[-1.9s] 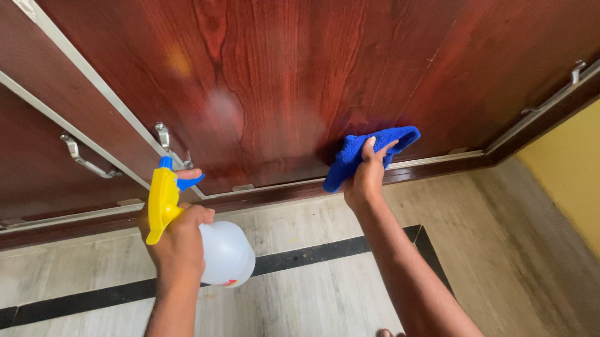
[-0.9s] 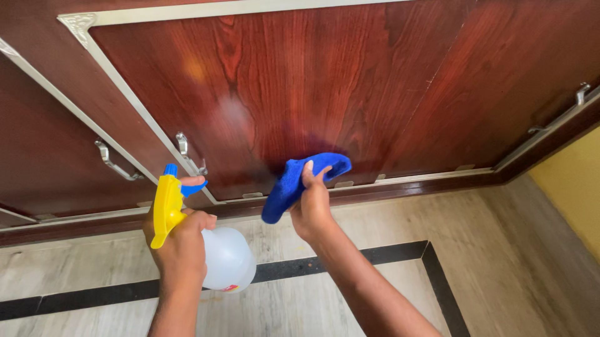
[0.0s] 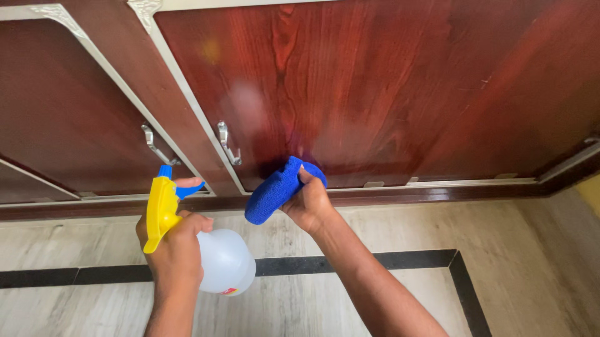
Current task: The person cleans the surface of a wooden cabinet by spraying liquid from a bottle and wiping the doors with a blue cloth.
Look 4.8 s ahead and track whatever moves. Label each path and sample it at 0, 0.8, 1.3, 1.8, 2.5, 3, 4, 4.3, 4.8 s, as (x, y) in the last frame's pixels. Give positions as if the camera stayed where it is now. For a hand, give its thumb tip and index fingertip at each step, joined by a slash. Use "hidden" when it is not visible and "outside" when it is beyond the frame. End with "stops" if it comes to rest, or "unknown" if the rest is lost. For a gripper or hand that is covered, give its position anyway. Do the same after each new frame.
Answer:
spray bottle with yellow head: (202, 244) (197, 247) (203, 246) (221, 240) (279, 237) (297, 248) (286, 240) (288, 231) (323, 227)
blue cloth: (280, 188) (288, 196) (319, 196) (356, 201) (437, 197) (466, 155) (449, 173) (527, 142) outside
left hand: (204, 223)/(194, 186) (199, 227)/(189, 193) (206, 224)/(196, 191) (223, 218)/(217, 184) (278, 221)/(275, 186) (297, 232)/(293, 196) (287, 230)/(285, 194) (295, 230)/(294, 196) (330, 226)/(333, 193)
right hand: (302, 165)/(283, 169) (315, 177)/(295, 174) (346, 178)/(328, 173) (388, 183)/(365, 178) (511, 189)/(459, 172) (441, 165)/(483, 139) (482, 177)/(470, 151) (566, 140)/(548, 114) outside

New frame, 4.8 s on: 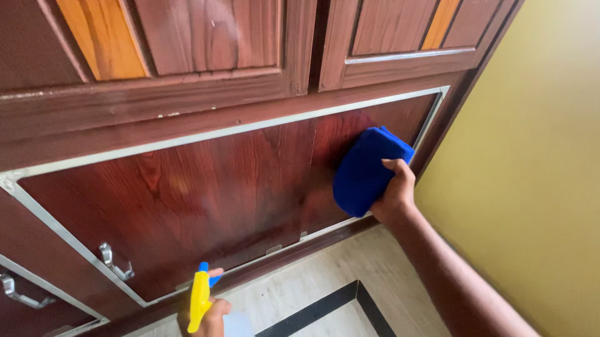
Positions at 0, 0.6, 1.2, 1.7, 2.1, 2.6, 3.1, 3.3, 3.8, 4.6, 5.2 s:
spray bottle with yellow head: (216, 311) (291, 265) (334, 242) (337, 252) (348, 257) (373, 248) (370, 257) (366, 257) (350, 276) (343, 288) (362, 282)
blue cloth: (369, 169) (426, 170) (437, 190) (442, 190) (446, 195) (447, 199) (449, 197) (443, 196) (442, 199) (436, 199) (442, 201)
left hand: (222, 307)/(219, 275) (294, 245)/(292, 215) (337, 217)/(338, 194) (341, 223)/(339, 200) (352, 228)/(352, 201) (383, 210)/(386, 191) (379, 222)/(380, 196) (377, 223)/(379, 200) (352, 242)/(348, 216) (346, 255)/(342, 228) (369, 249)/(370, 224)
right hand: (385, 161)/(367, 148) (450, 162)/(426, 141) (462, 179)/(432, 161) (465, 179)/(441, 163) (469, 183)/(447, 166) (470, 185)/(449, 172) (471, 184)/(448, 172) (464, 182)/(440, 172) (461, 184)/(439, 176) (453, 185)/(434, 176) (460, 186)/(439, 178)

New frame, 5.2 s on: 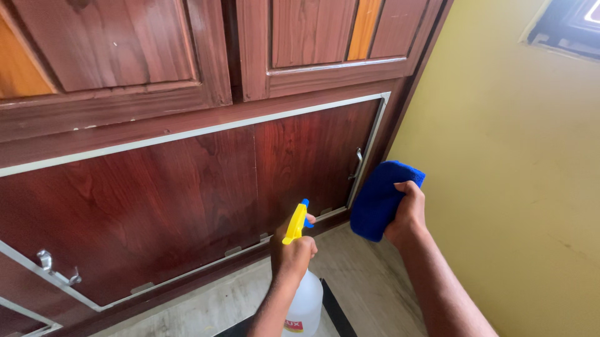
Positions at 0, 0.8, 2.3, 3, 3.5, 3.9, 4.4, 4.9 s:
spray bottle with yellow head: (300, 278) (305, 258) (217, 277) (204, 272) (191, 276) (182, 281) (168, 289) (159, 293)
blue cloth: (382, 198) (390, 200) (380, 147) (381, 120) (381, 118) (373, 123) (363, 123) (353, 125)
left hand: (308, 246)/(312, 222) (318, 229)/(324, 205) (221, 261)/(214, 234) (207, 265)/(209, 257) (189, 276)/(192, 266) (184, 275)/(184, 263) (164, 274)/(155, 265) (158, 281)/(158, 275)
right hand: (396, 185)/(382, 176) (403, 185)/(390, 179) (393, 138)/(383, 129) (376, 113)/(368, 110) (362, 109)/(383, 102) (356, 115)/(366, 107) (342, 117)/(368, 103) (326, 129)/(349, 108)

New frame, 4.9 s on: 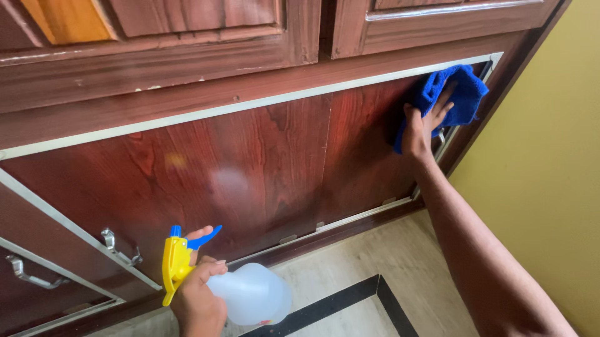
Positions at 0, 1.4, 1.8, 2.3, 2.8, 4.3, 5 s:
spray bottle with yellow head: (223, 285) (207, 295) (206, 294) (202, 297) (206, 296) (195, 297) (201, 298)
blue cloth: (445, 100) (413, 102) (398, 106) (378, 111) (365, 114) (375, 113) (365, 129)
left hand: (222, 271)/(222, 265) (202, 282)/(192, 255) (203, 283)/(194, 259) (203, 289)/(201, 280) (201, 283)/(189, 251) (196, 288)/(195, 274) (197, 284)/(192, 265)
right hand: (408, 106)/(439, 79) (370, 117)/(404, 80) (356, 126)/(382, 83) (337, 135)/(360, 95) (327, 144)/(337, 101) (353, 132)/(374, 105) (330, 171)/(339, 130)

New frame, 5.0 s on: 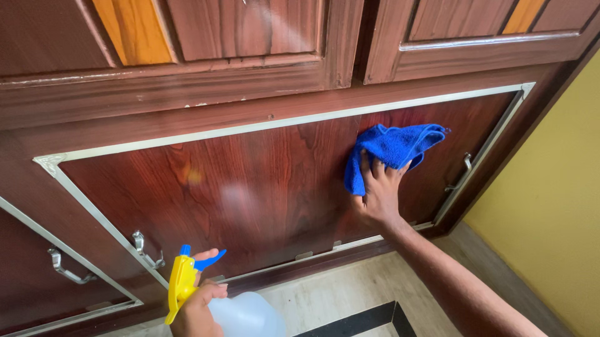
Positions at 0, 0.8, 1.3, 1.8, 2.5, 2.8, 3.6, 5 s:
spray bottle with yellow head: (221, 305) (216, 308) (228, 303) (230, 305) (227, 303) (227, 305) (214, 311) (209, 322)
blue cloth: (390, 151) (383, 170) (384, 171) (403, 167) (450, 147) (465, 145) (472, 142) (458, 155)
left hand: (219, 291)/(215, 271) (215, 298)/(216, 289) (230, 300)/(230, 293) (230, 297)/(229, 282) (230, 298)/(232, 293) (228, 301)/(229, 295) (216, 305)/(217, 297) (212, 316)/(212, 303)
right hand: (354, 189)/(364, 150) (358, 213)/(352, 179) (367, 214)/(357, 188) (382, 209)/(376, 180) (416, 174)/(442, 141) (430, 157)/(461, 133) (456, 137)/(464, 126) (428, 147)/(464, 140)

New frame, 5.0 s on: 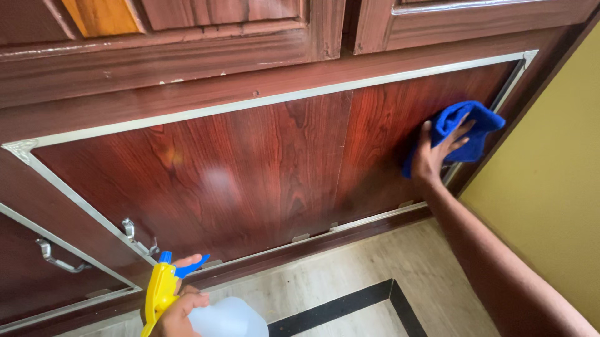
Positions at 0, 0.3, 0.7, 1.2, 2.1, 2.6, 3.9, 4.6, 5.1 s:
spray bottle with yellow head: (202, 309) (213, 304) (212, 304) (209, 306) (221, 301) (214, 301) (208, 298) (215, 293) (221, 291)
blue cloth: (457, 133) (423, 149) (395, 160) (378, 163) (365, 170) (370, 176) (371, 188) (382, 184) (392, 182)
left hand: (205, 303)/(204, 290) (216, 300)/(216, 295) (217, 298)/(216, 293) (213, 300)/(213, 296) (219, 293)/(212, 258) (211, 290)/(203, 261) (206, 287)/(195, 256) (216, 287)/(217, 276) (219, 281)/(214, 259)
right hand: (426, 125)/(464, 117) (393, 140)/(432, 129) (362, 154)/(401, 138) (339, 164)/(376, 145) (325, 194)/(348, 163) (334, 209)/(347, 177) (368, 221)/(356, 201) (376, 215)/(368, 191) (388, 216)/(380, 193)

